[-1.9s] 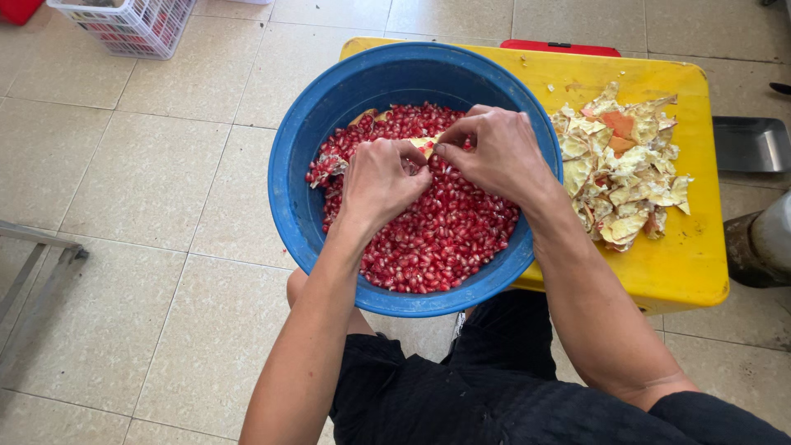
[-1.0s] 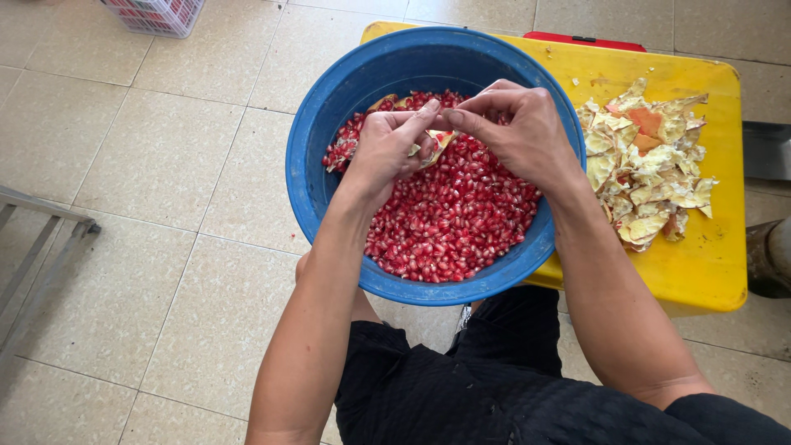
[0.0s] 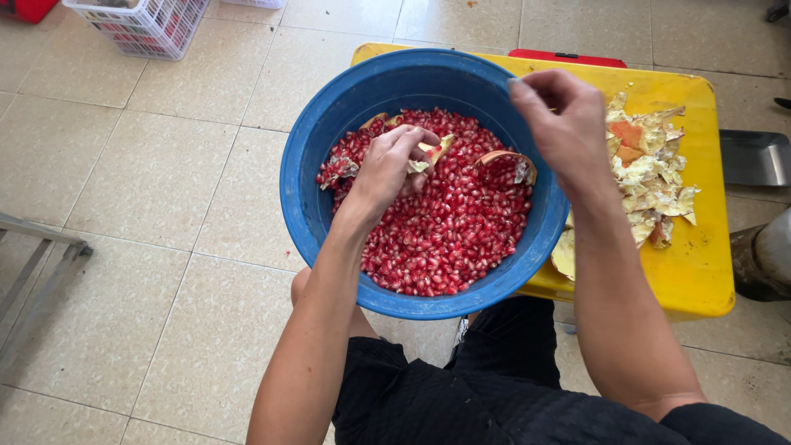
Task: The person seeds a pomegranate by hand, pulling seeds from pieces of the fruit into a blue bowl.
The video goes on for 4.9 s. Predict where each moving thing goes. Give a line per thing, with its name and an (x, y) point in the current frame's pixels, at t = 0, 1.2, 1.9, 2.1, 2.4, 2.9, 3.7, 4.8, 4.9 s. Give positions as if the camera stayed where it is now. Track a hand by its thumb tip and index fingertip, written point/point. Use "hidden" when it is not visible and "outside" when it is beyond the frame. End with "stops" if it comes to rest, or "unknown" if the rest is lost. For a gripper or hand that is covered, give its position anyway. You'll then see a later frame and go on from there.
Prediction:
pomegranate piece with red seeds: (425, 155) (429, 160) (425, 157) (426, 162) (426, 162) (427, 161) (424, 163) (423, 126) (421, 130)
left hand: (417, 130)/(437, 140) (440, 128)/(438, 115) (425, 122)/(427, 111) (429, 123)/(436, 112) (443, 131)/(444, 112) (439, 131)/(439, 110) (430, 182)/(405, 144) (444, 147)/(430, 101) (441, 150)/(432, 101)
right hand: (514, 88)/(514, 90) (465, 119)/(453, 120) (467, 115)/(453, 120) (457, 127)/(450, 114) (454, 124)/(450, 119) (462, 113)/(446, 119) (532, 126)/(533, 115) (455, 124)/(451, 119) (463, 123)/(449, 126)

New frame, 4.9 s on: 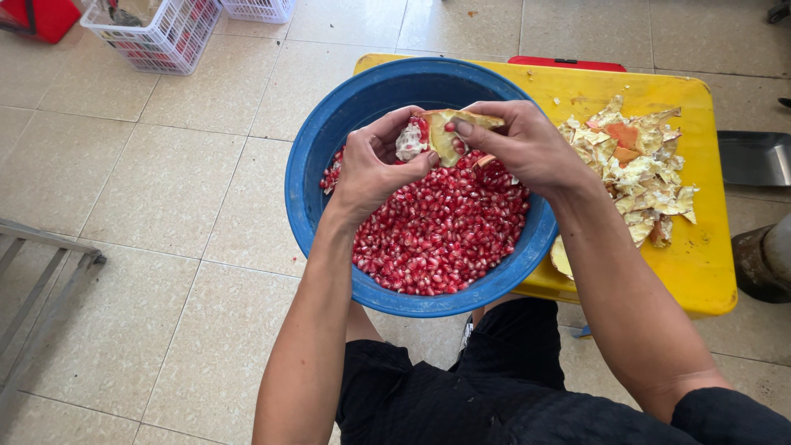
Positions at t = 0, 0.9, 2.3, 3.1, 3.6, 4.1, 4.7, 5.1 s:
pomegranate piece with red seeds: (415, 138) (399, 158) (388, 153) (387, 149) (405, 163) (414, 143) (429, 112) (427, 119)
large pointed yellow rind piece: (457, 131) (451, 164) (427, 146) (426, 136) (452, 138) (587, 150) hidden hidden
left hand: (435, 157)/(425, 110) (432, 159)/(431, 140) (417, 150)/(415, 126) (413, 142)/(410, 121) (422, 156)/(430, 133) (421, 155)/(403, 99) (404, 114)/(413, 100) (424, 127)/(422, 104)
right hand: (454, 130)/(442, 134) (455, 138)/(455, 127) (453, 143)/(440, 128) (465, 146)/(445, 108) (457, 137)/(462, 98) (603, 103)/(623, 75) (440, 136)/(442, 93) (449, 117)/(443, 102)

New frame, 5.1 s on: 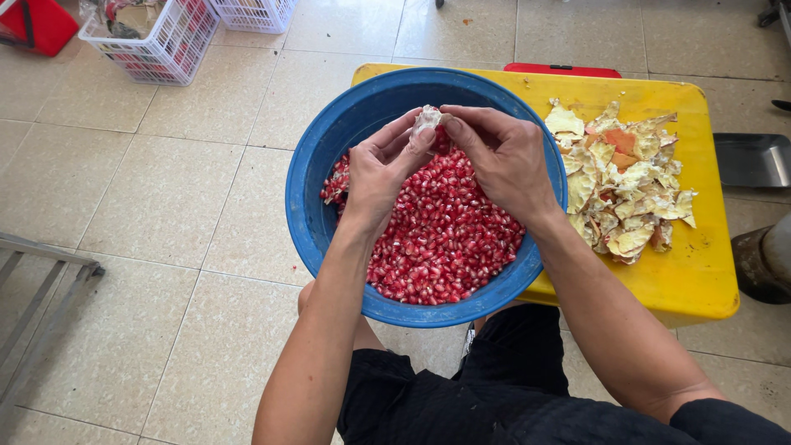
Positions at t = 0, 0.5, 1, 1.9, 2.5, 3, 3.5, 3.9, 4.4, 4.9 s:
pomegranate piece with red seeds: (429, 126) (421, 129) (434, 149) (445, 153) (450, 160) (456, 161) (455, 156) (448, 144) (449, 152) (435, 139)
left hand: (426, 134)/(423, 111) (432, 142)/(415, 108) (426, 159)/(435, 128) (444, 176)/(442, 115) (443, 182)/(452, 131) (453, 181)/(454, 136) (455, 164)/(452, 128) (449, 159)/(446, 133) (444, 163)/(440, 136) (434, 153)/(424, 121)
right hand: (450, 124)/(445, 110) (442, 140)/(442, 99) (562, 107)/(556, 78) (469, 137)/(471, 136) (494, 120)/(484, 123) (479, 136)/(477, 143) (601, 135)/(612, 128) (449, 147)/(450, 125) (459, 135)/(453, 122) (472, 131)/(460, 128)

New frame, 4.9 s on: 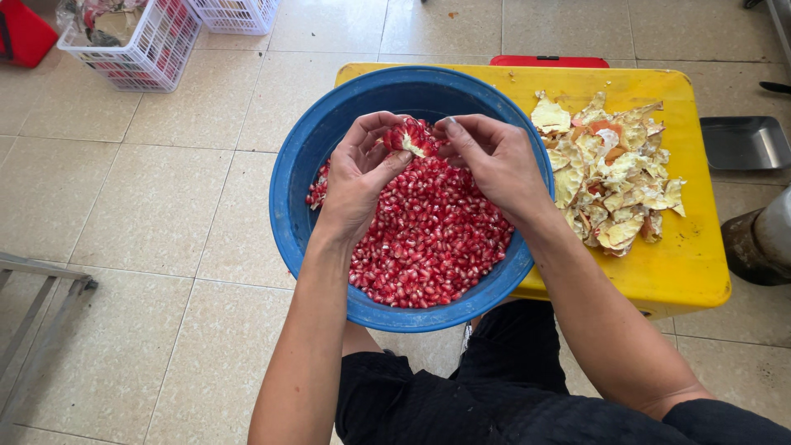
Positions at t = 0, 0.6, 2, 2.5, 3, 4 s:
pomegranate piece with red seeds: (412, 140) (413, 133) (426, 144) (424, 151) (428, 149) (415, 141)
left hand: (411, 153)/(400, 121) (407, 151)/(395, 120) (429, 161)/(422, 127) (425, 167)/(422, 130) (416, 163)/(423, 129) (418, 156)/(409, 125)
right hand: (449, 130)/(438, 127) (444, 132)/(429, 123) (437, 136)/(433, 126) (437, 140)/(430, 129) (455, 126)/(439, 121) (431, 142)/(428, 121)

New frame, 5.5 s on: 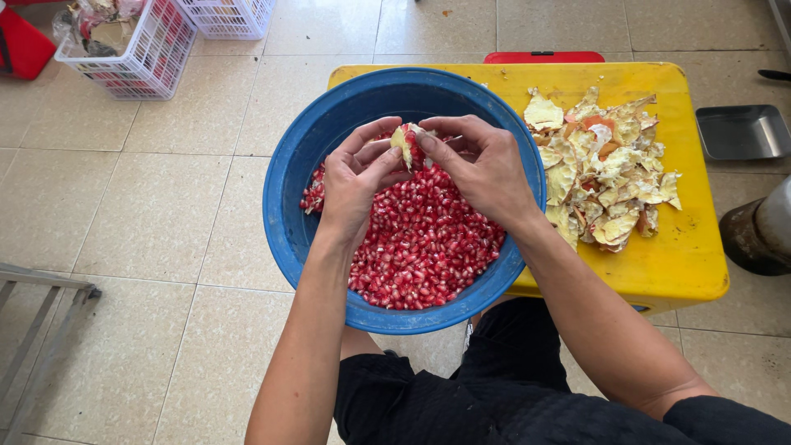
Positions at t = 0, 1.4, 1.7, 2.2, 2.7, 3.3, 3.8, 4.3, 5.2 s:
pomegranate piece with red seeds: (408, 146) (404, 154) (414, 164) (408, 145) (413, 154) (418, 147) (415, 150) (405, 137) (391, 141)
left hand: (398, 148)/(398, 120) (391, 150)/(395, 137) (396, 155)/(405, 148) (394, 156)/(403, 137) (402, 143)/(415, 144) (415, 160)/(411, 134) (420, 167)/(411, 131) (403, 156)/(396, 118) (383, 156)/(387, 128)
right hand: (426, 142)/(424, 125) (426, 150)/(422, 131) (435, 142)/(431, 136) (562, 153)/(570, 138) (420, 141)/(417, 124) (431, 129)/(421, 135) (428, 128)/(416, 136) (450, 116)/(425, 125) (434, 140)/(426, 129)

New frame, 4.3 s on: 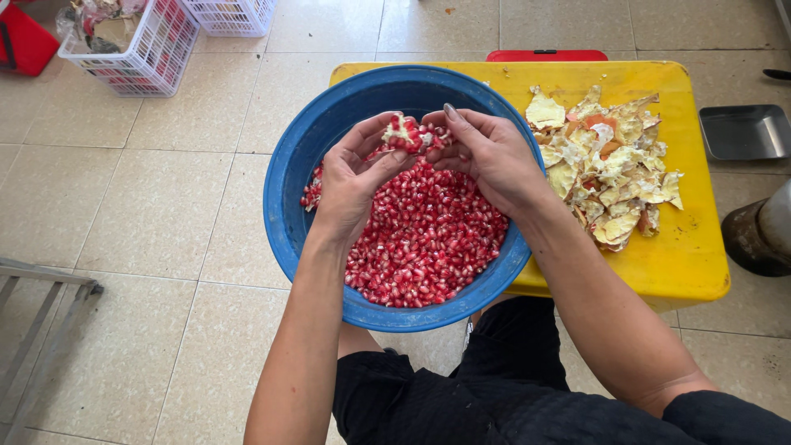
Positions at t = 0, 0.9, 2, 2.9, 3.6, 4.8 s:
pomegranate piece with red seeds: (405, 135) (391, 140) (383, 137) (379, 133) (391, 131) (403, 139)
left hand: (404, 154)/(397, 116) (383, 154)/(388, 126) (373, 146)/(377, 123) (368, 144)/(370, 122) (389, 146)/(385, 110) (412, 148)/(404, 129)
right hand: (451, 114)/(426, 124) (435, 138)/(426, 128) (416, 136)/(412, 128) (402, 147)/(407, 136) (538, 134)/(536, 117) (410, 128)/(412, 113)

